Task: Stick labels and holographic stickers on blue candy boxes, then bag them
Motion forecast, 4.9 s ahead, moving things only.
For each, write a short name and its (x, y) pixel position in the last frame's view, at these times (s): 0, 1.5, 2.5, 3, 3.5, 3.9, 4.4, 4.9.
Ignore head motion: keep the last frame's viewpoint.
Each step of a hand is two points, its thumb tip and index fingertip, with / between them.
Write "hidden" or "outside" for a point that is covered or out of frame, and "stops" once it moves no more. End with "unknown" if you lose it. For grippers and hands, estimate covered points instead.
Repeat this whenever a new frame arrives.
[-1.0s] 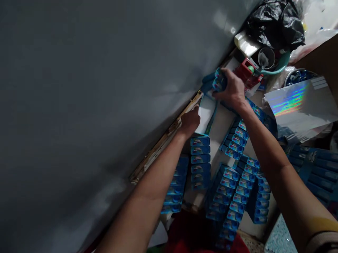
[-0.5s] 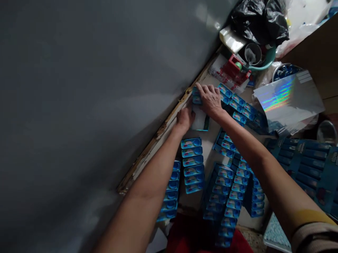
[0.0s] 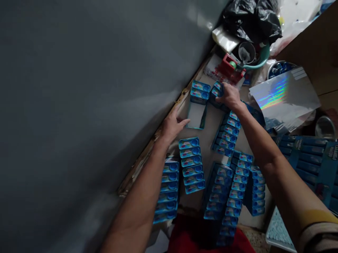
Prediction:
blue cardboard display tray: hidden (197, 119) (195, 126) (196, 121) (201, 123) stops
pair of blue candy boxes: (217, 93) (200, 104) stops
pair of blue candy boxes: hidden (228, 99) (197, 118) (199, 115) (198, 120) stops
right hand: (218, 99)/(222, 81) (227, 100)/(234, 91) (200, 126)/(194, 112) (193, 127)/(192, 109) (216, 112)/(214, 106) (260, 189)/(268, 185) (267, 206)/(267, 201) (255, 212)/(257, 203)

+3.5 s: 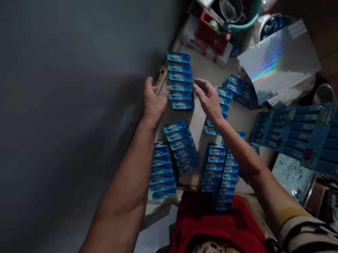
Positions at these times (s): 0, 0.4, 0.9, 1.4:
left hand: (168, 89)/(147, 74) (196, 114)/(196, 99) (202, 136)/(203, 123) (225, 138)/(224, 131)
right hand: (195, 87)/(195, 81) (252, 163)/(260, 158) (262, 176)/(262, 172) (251, 182)/(253, 175)

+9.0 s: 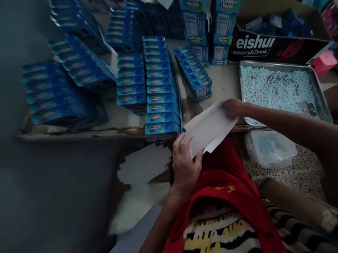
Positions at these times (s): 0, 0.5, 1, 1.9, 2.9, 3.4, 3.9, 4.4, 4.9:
white and blue foldable cardboard tray: (209, 129) (211, 132) (231, 138) (222, 131) (228, 134) (226, 135) (225, 126) (213, 116) (212, 116)
left hand: (202, 147)/(194, 136) (207, 161)/(207, 154) (215, 140)/(216, 129) (213, 111)/(209, 108) (216, 115)/(217, 106) (208, 114)/(204, 106) (220, 129)/(217, 132) (216, 121)/(215, 119) (215, 129)/(211, 128)
right hand: (229, 114)/(226, 111) (236, 120)/(233, 113) (275, 127)/(276, 120) (230, 112)/(224, 105) (221, 111)/(220, 109) unknown

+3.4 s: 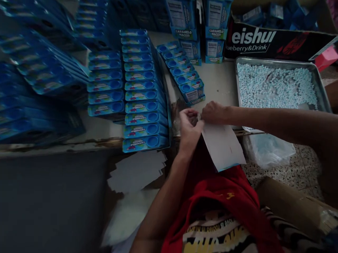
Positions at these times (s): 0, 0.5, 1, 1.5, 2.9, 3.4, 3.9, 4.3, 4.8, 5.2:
white and blue foldable cardboard tray: (222, 144) (220, 134) (206, 122) (206, 122) (209, 126) (211, 114) (213, 121) (213, 119) (214, 121) (190, 103)
left hand: (201, 122)/(196, 113) (215, 139)/(212, 141) (210, 128)/(210, 126) (209, 136)/(205, 135) (209, 137)/(208, 121) (207, 127)/(207, 125) (211, 125)/(205, 126) (212, 128)/(207, 126) (208, 135)/(211, 133) (181, 85)/(175, 65)

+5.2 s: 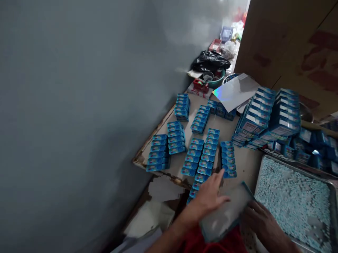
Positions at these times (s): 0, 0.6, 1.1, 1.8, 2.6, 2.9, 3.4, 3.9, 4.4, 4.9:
white and blue foldable cardboard tray: (227, 212) (193, 124) (199, 122) (199, 124) (199, 122) (200, 122) (197, 126) (196, 124) (189, 118) (190, 116)
pair of blue candy boxes: (212, 106) (210, 104) (210, 96) (197, 101) stops
pair of blue candy boxes: (222, 111) (222, 111) (222, 111) (219, 107) (193, 112) (195, 114) (194, 109) stops
pair of blue candy boxes: (230, 115) (230, 115) (230, 115) (230, 115) (230, 115) (230, 115) (229, 114) (217, 118) (198, 131) (197, 127)
left hand: (227, 200)/(227, 180) (187, 118)/(188, 115) (193, 119)/(194, 114) (195, 118)/(196, 113) (192, 131)/(192, 122) (192, 132)/(193, 124) (191, 131)/(193, 124) (190, 127)/(191, 123) (182, 129)/(189, 128) (190, 125)/(189, 118)
right hand: (243, 217)/(239, 221) (213, 106)/(209, 98) (210, 100)/(211, 91) (214, 106)/(216, 96) (197, 115)/(197, 102) (196, 119)/(194, 110) (228, 117)/(233, 107) (211, 119)/(216, 107) (192, 136)/(190, 129) (194, 127)/(189, 121)

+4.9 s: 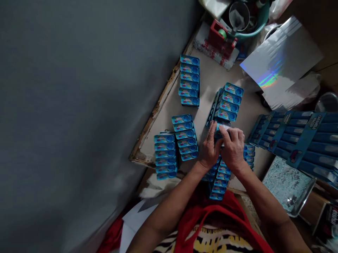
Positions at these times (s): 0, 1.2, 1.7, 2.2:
white and blue foldable cardboard tray: (218, 119) (249, 110) (249, 113) hidden
pair of blue candy boxes: (232, 94) (259, 89) (265, 104) hidden
pair of blue candy boxes: (227, 111) (252, 105) (254, 111) hidden
pair of blue candy boxes: (222, 131) (252, 122) (247, 117) hidden
left hand: (219, 138)/(215, 122) (246, 99)/(244, 90) (260, 105)/(259, 98) unknown
right hand: (223, 138)/(216, 127) (262, 102)/(256, 93) unknown

